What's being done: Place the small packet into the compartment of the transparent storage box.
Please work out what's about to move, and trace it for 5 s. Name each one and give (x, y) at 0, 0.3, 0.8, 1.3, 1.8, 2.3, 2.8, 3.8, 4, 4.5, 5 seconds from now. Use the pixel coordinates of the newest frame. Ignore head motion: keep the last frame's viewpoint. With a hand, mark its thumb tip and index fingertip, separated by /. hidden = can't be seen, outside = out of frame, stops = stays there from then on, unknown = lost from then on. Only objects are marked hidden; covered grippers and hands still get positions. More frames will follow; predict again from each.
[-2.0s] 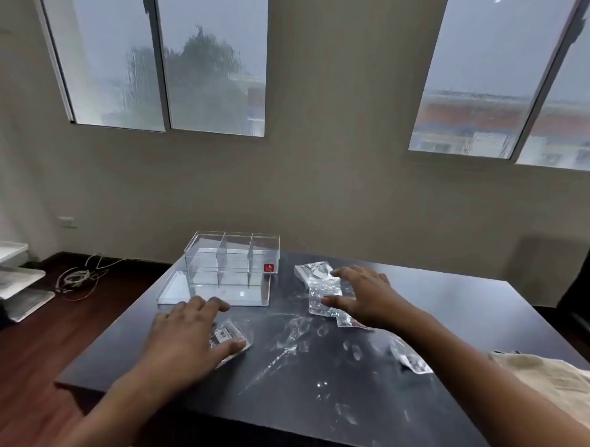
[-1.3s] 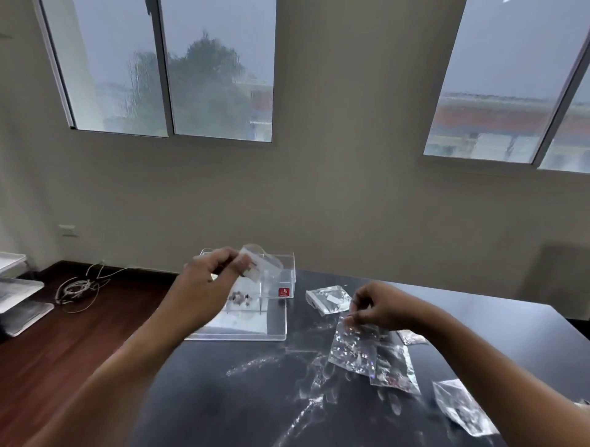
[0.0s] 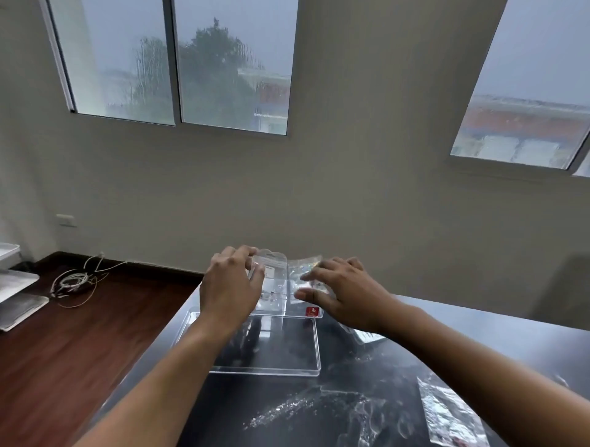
clear packet with dark beads: (269, 282) (271, 283) (273, 291) (277, 295) (273, 295) (269, 295) (269, 295) (269, 295) (269, 295) (269, 295) hidden
clear packet with silver pieces: (304, 279) (302, 280) (300, 285) (306, 294) stops
clear packet with white charms: (367, 334) (367, 334) (367, 334) (367, 334) (367, 334) (383, 319) (395, 320) (296, 239) (256, 245) (230, 258) (234, 274)
clear packet with red beads: (452, 417) (452, 417) (452, 417) (452, 417) (452, 417) (457, 423) (466, 424) (363, 276) (336, 265) (274, 264) (266, 276)
left hand: (260, 264)/(257, 253) (265, 271)/(262, 245) (271, 272)/(262, 282) (280, 275)/(270, 289) (334, 292)/(336, 269) (370, 339)/(365, 323) (378, 325)/(376, 327) (272, 235)/(276, 221) (232, 230)/(232, 220) (207, 245)/(211, 221) (220, 267)/(219, 244)
right hand: (298, 292)/(302, 283) (287, 302)/(292, 295) (290, 296)/(308, 294) (325, 246)/(314, 279) (408, 354)/(419, 343) (451, 428)/(436, 382) (457, 409)/(467, 387) (359, 262)/(370, 267) (336, 249)/(343, 254) (292, 254)/(285, 251) (290, 262)/(273, 265)

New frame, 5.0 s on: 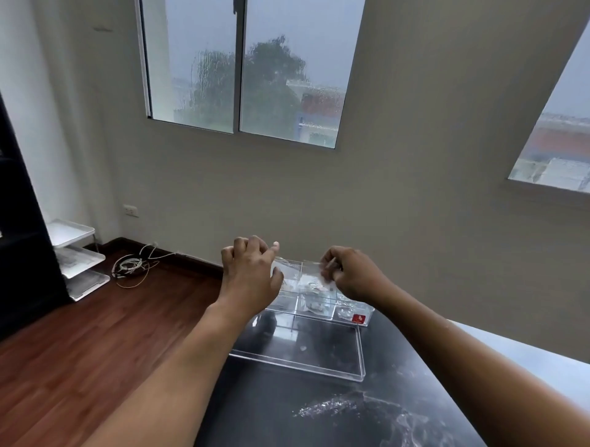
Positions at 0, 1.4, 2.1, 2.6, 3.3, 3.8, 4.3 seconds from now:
clear packet with white charms: (286, 276) hidden (284, 293) stops
clear packet with red beads: (315, 281) (318, 295) stops
tiny silvery packet: (520, 411) (520, 411) (520, 411) (525, 415) (512, 391) (381, 270) hidden
crinkled clear zip bag: outside outside outside outside (585, 435) (431, 306) (351, 290)
left hand: (275, 268)/(274, 247) (295, 272)/(288, 284) (527, 399)/(509, 378) (540, 409)/(516, 385) (509, 376)/(507, 377) (378, 267)/(373, 258) (289, 264)/(285, 268)
right hand: (339, 271)/(323, 272) (355, 265)/(339, 284) outside outside outside (440, 293)/(455, 270) (365, 284)/(362, 280)

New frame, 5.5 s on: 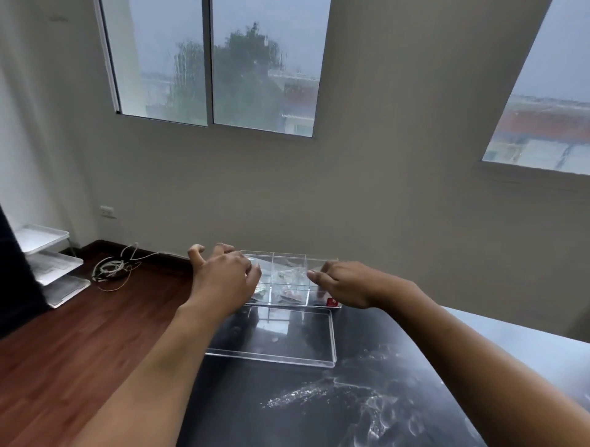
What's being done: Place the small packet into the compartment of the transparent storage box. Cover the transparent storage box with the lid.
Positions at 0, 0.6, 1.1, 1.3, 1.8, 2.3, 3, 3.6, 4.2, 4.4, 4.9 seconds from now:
crinkled clear zip bag: (319, 279) (322, 281) (332, 294) (332, 294) (332, 294) (332, 294) (332, 294) hidden hidden hidden hidden
transparent box lid: (271, 335) (271, 335) (271, 335) (271, 335) (275, 348) (279, 308) (284, 246) (290, 268) (289, 267) (284, 267) (289, 269)
left hand: (253, 261)/(245, 279) (254, 261)/(247, 284) (258, 289)/(249, 284) (237, 347)/(232, 331) (225, 350)/(223, 359) (225, 305)/(219, 315) (246, 218)/(232, 207) (240, 261)/(238, 245) (239, 258)/(238, 245) (237, 258)/(236, 243) (243, 260)/(243, 244)
right hand: (308, 270)/(320, 301) (322, 272)/(331, 291) (314, 314)/(315, 294) (315, 360)/(320, 347) (311, 385)/(313, 359) (339, 305)/(343, 300) (322, 289)/(327, 215) (320, 300)/(313, 247) (312, 294)/(310, 248) (304, 291)/(306, 248) (309, 299)/(312, 255)

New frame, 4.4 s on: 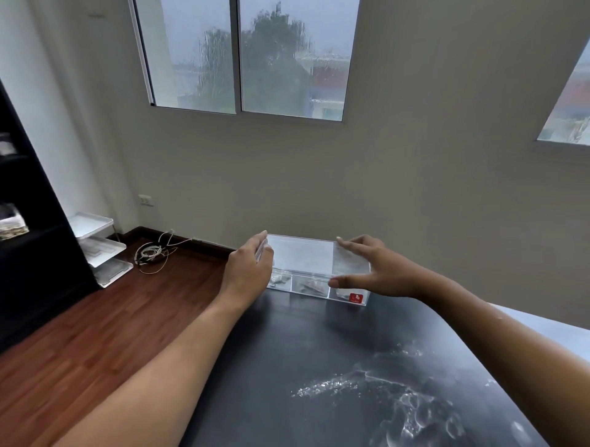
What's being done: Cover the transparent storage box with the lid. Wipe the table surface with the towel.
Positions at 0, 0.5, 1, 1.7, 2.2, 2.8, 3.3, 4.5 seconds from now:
left hand: (267, 246)/(265, 232) (272, 248)/(272, 233) (271, 249)/(274, 235) (281, 256)/(287, 249) (390, 277)/(397, 264) outside outside (498, 405)/(482, 382)
right hand: (334, 282)/(337, 237) (339, 290)/(342, 244) (339, 291)/(344, 244) (331, 292)/(341, 244) (445, 319)/(453, 270) outside outside outside/(486, 428)

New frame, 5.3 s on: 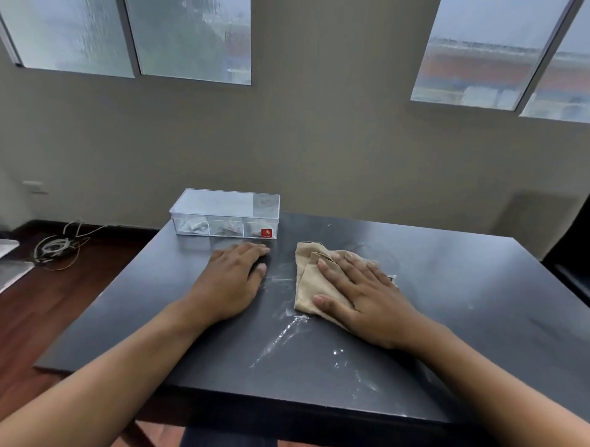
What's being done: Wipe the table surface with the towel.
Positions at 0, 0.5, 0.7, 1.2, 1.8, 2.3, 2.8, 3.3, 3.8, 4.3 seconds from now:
beige towel: (336, 281) (328, 286) (299, 290) (282, 303) (276, 289) (319, 302) (405, 309) (459, 323) (402, 285) (356, 274)
left hand: (263, 266)/(268, 250) (253, 272)/(258, 248) (239, 274)/(243, 249) (214, 276)/(225, 256) (185, 281)/(198, 261) (206, 303)/(219, 273) (268, 310)/(279, 279) (318, 291)/(324, 268) (293, 281)/(302, 266) (292, 280)/(300, 265)
right hand: (322, 296)/(322, 259) (308, 303)/(317, 258) (269, 317)/(285, 264) (261, 332)/(262, 281) (247, 299)/(254, 264) (290, 308)/(296, 274) (373, 306)/(379, 274) (421, 330)/(417, 289) (377, 297)/(380, 260) (347, 292)/(339, 258)

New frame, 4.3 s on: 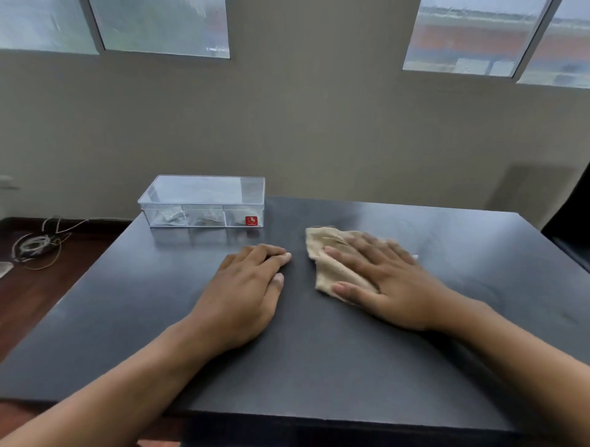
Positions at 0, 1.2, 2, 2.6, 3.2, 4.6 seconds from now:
beige towel: (352, 264) (450, 312) (493, 286) outside (540, 364) (359, 227)
left hand: (280, 273)/(289, 254) (342, 283)/(356, 272) (351, 284)/(357, 266) (410, 287)/(422, 270) (397, 289)/(409, 273) (253, 269)/(265, 253)
right hand: (342, 282)/(332, 244) (435, 342)/(421, 290) (464, 295)/(461, 257) (557, 325)/(547, 281) (489, 376)/(475, 317) (340, 236)/(338, 213)

